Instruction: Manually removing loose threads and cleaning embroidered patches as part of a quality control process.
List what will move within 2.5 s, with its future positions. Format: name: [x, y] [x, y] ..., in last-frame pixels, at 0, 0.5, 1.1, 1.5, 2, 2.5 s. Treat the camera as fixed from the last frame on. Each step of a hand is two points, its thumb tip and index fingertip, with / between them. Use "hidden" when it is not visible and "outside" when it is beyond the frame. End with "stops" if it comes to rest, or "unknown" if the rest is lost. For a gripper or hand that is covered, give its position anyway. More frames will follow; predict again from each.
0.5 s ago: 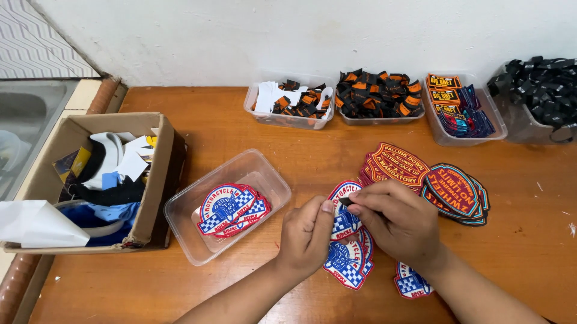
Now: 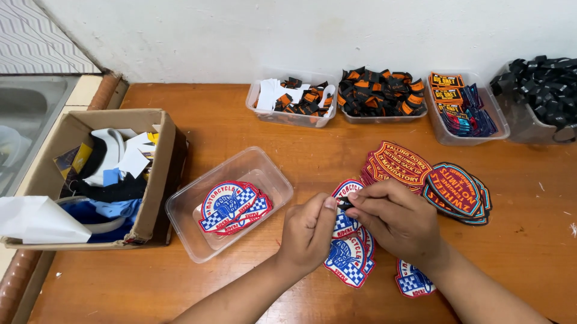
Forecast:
blue and white motorcycle patch with red border: [344, 211] [344, 212] [344, 212] [347, 201] [351, 201] [343, 203]
small black thread snips: [345, 203] [344, 203] [344, 202] [369, 187] [394, 192] [389, 193]
left hand: [331, 200]/[328, 225] [330, 199]/[328, 224] [328, 198]/[322, 225] [343, 199]/[347, 202] [323, 187]/[342, 205] [319, 185]/[336, 206]
right hand: [351, 213]/[352, 203] [351, 213]/[352, 204] [350, 213]/[353, 205] [372, 195]/[370, 179] [354, 194]/[366, 166] [363, 186]/[357, 170]

